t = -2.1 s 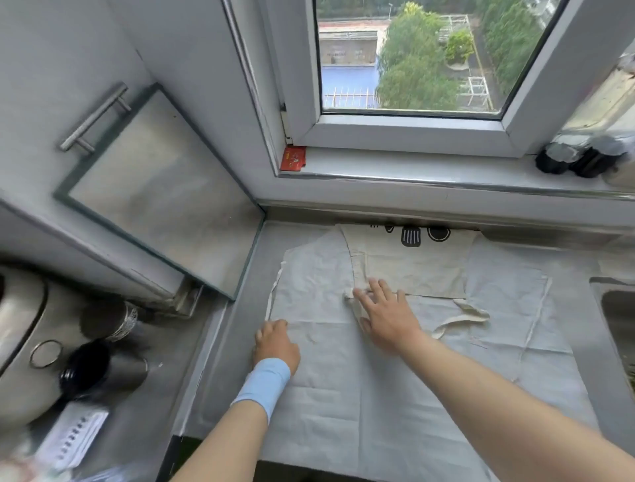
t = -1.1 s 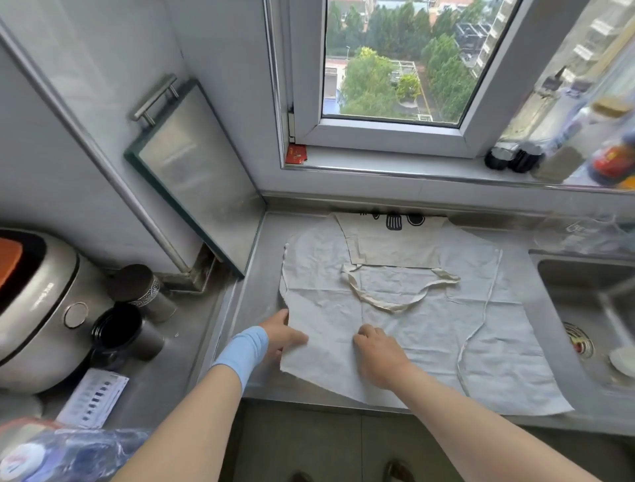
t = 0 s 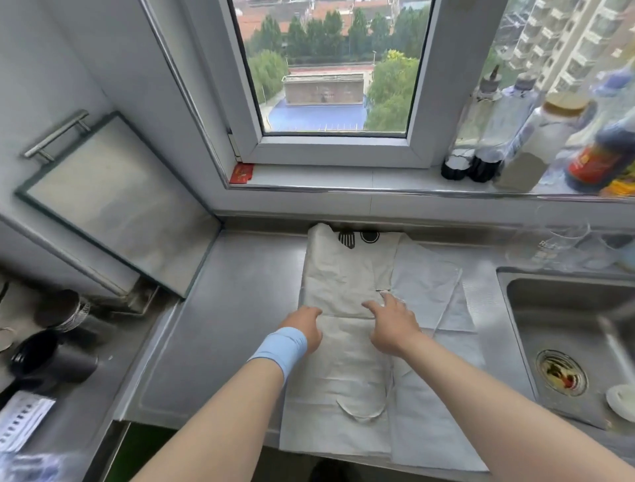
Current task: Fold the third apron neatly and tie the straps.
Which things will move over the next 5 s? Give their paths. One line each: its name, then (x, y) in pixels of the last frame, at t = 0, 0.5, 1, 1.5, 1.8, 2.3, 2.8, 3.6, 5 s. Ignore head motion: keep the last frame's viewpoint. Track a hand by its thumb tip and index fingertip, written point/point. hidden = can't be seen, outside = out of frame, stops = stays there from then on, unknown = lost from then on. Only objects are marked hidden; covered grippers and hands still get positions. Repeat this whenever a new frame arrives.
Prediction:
beige apron with straps: (377, 348) (346, 350) (331, 337) (342, 329) (348, 331) (340, 321) (334, 321) (349, 349) (352, 320)
left hand: (318, 329)/(319, 309) (297, 310)/(297, 282) (271, 282)/(262, 259) (301, 300)/(290, 271) (305, 309)/(292, 268) (322, 243)/(321, 235) (280, 221)/(261, 211) (291, 367)/(282, 349) (383, 334)/(390, 342)
right hand: (380, 329)/(365, 301) (337, 318)/(330, 308) (309, 287)/(309, 274) (330, 280)/(331, 274) (368, 259)/(364, 263) (315, 224)/(305, 222) (332, 260)/(324, 260) (322, 356)/(326, 337) (398, 334)/(395, 323)

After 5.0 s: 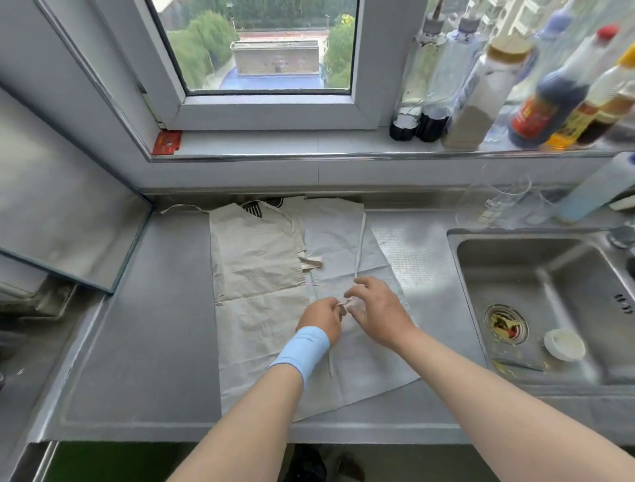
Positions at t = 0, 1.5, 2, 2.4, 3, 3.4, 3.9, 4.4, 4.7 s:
beige apron with straps: (303, 298) (256, 320) (256, 318) (260, 308) (254, 304) (259, 303) (252, 298) stops
left hand: (336, 309)/(343, 316) (208, 305)/(210, 282) (247, 269)/(251, 249) (267, 241)/(270, 223) (252, 236)/(253, 241) (283, 215)/(277, 222) (273, 214)/(270, 216) (270, 205)/(265, 215) (265, 196)/(262, 200)
right hand: (351, 308)/(348, 296) (270, 311)/(260, 291) (280, 264)/(268, 260) (292, 222)/(288, 218) (290, 217)/(287, 221) (286, 231)/(285, 226) (276, 227)/(279, 210) (267, 228)/(273, 209) (272, 224)/(272, 222)

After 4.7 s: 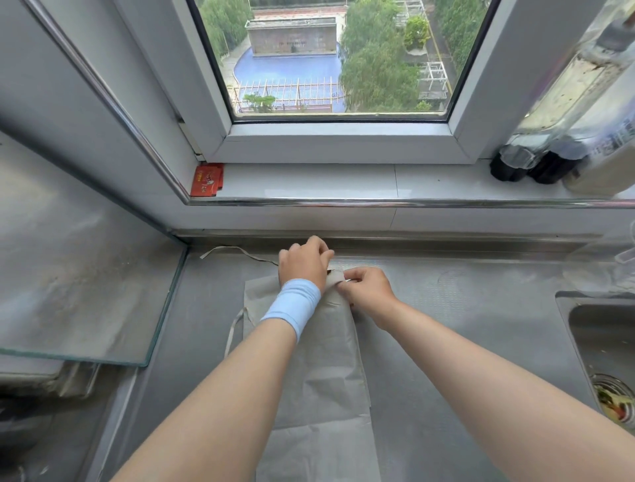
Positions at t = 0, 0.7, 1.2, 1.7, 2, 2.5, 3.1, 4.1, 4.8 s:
beige apron with straps: (316, 383) (316, 383) (317, 390) (313, 384) (312, 388) (319, 378) (319, 373) (334, 380) (343, 414)
left hand: (330, 250)/(325, 254) (332, 383)/(339, 337) (309, 262)/(298, 270) (289, 259)/(288, 269) (309, 262)/(294, 276) (305, 249)/(300, 254) (311, 248)/(309, 247) (307, 345)/(289, 306) (329, 467)/(313, 411)
right hand: (338, 286)/(336, 280) (332, 263)/(337, 279) (310, 271)/(315, 280) (305, 281)/(305, 283) (306, 279)/(300, 281) (316, 268)/(306, 265) (301, 251)/(298, 261) (328, 332)/(329, 294) (370, 463)/(351, 423)

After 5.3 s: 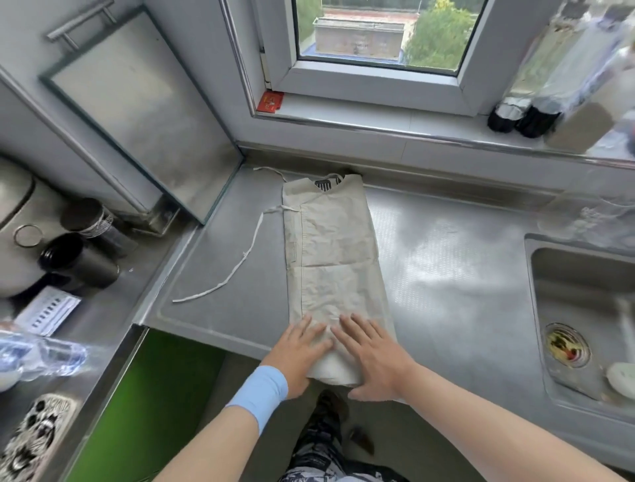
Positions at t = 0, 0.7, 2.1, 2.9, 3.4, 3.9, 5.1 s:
beige apron with straps: (332, 273) (333, 279) (323, 267) (319, 261) (317, 256) stops
left hand: (305, 369)/(332, 334) (309, 270)/(305, 273) (295, 237)/(294, 214) (271, 238)/(276, 218) (287, 243)/(295, 229) (283, 308)/(299, 288) (287, 254)/(269, 236)
right hand: (347, 391)/(334, 323) (368, 261)/(363, 263) (328, 204)/(329, 205) (328, 231)/(321, 205) (343, 250)/(331, 225) (343, 296)/(332, 274) (355, 238)/(357, 247)

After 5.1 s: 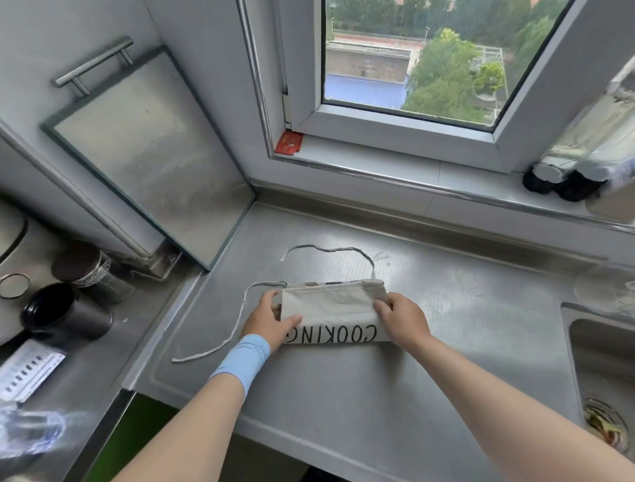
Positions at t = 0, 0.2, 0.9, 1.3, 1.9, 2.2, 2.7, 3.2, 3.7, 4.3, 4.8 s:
beige apron with straps: (334, 314) (335, 311) (333, 313) (334, 309) (333, 299) (331, 301) (334, 301) (334, 301) (330, 294) (332, 294) (325, 301)
left hand: (302, 318)/(281, 292) (317, 315)/(319, 293) (307, 318)/(308, 298) (310, 327)/(327, 320) (314, 305)/(298, 316) (310, 304)/(295, 299) (312, 324)/(319, 304) (308, 327)/(313, 308) (302, 290)/(307, 276) (326, 310)/(331, 282) (317, 309)/(320, 310)
right hand: (378, 301)/(379, 311) (378, 299)/(384, 308) (352, 312)/(347, 285) (366, 324)/(350, 315) (364, 299)/(372, 307) (365, 300)/(362, 292) (374, 312)/(362, 308) (366, 317)/(369, 313) (369, 297)/(365, 284) (361, 295)/(343, 277) (357, 284)/(336, 269)

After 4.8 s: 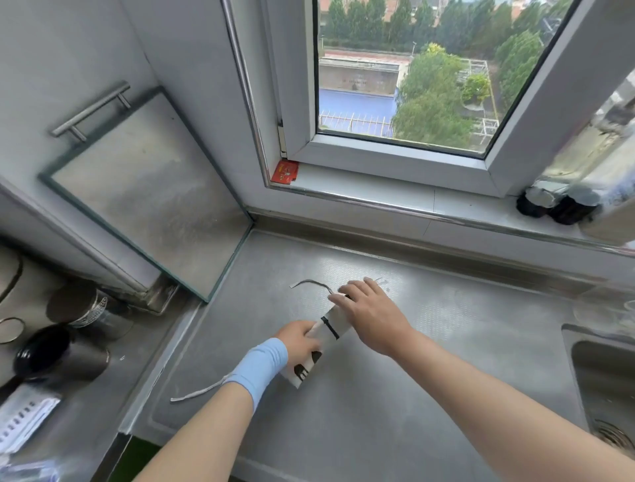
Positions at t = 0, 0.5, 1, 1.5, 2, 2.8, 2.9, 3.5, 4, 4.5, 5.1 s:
beige apron with straps: (325, 334) (321, 319) (328, 301) (322, 302) (301, 274) (333, 331) (339, 325) (312, 274) (327, 303) (322, 316) (330, 318)
left hand: (318, 343)/(320, 343) (336, 326)/(336, 321) (349, 306)/(353, 293) (345, 303)/(343, 277) (322, 288)/(293, 257) (344, 327)/(338, 311) (343, 310)/(335, 317) (295, 251)/(305, 261) (323, 275)/(317, 304) (308, 290)/(308, 305) (313, 296)/(323, 300)
right hand: (357, 315)/(336, 300) (346, 296)/(333, 285) (326, 277)/(325, 277) (308, 267)/(306, 272) (323, 286)/(315, 299) (327, 279)/(323, 287) (315, 277)/(313, 282) (316, 325)/(305, 325) (351, 284)/(350, 298) (332, 281)/(328, 281) (351, 338)/(342, 344)

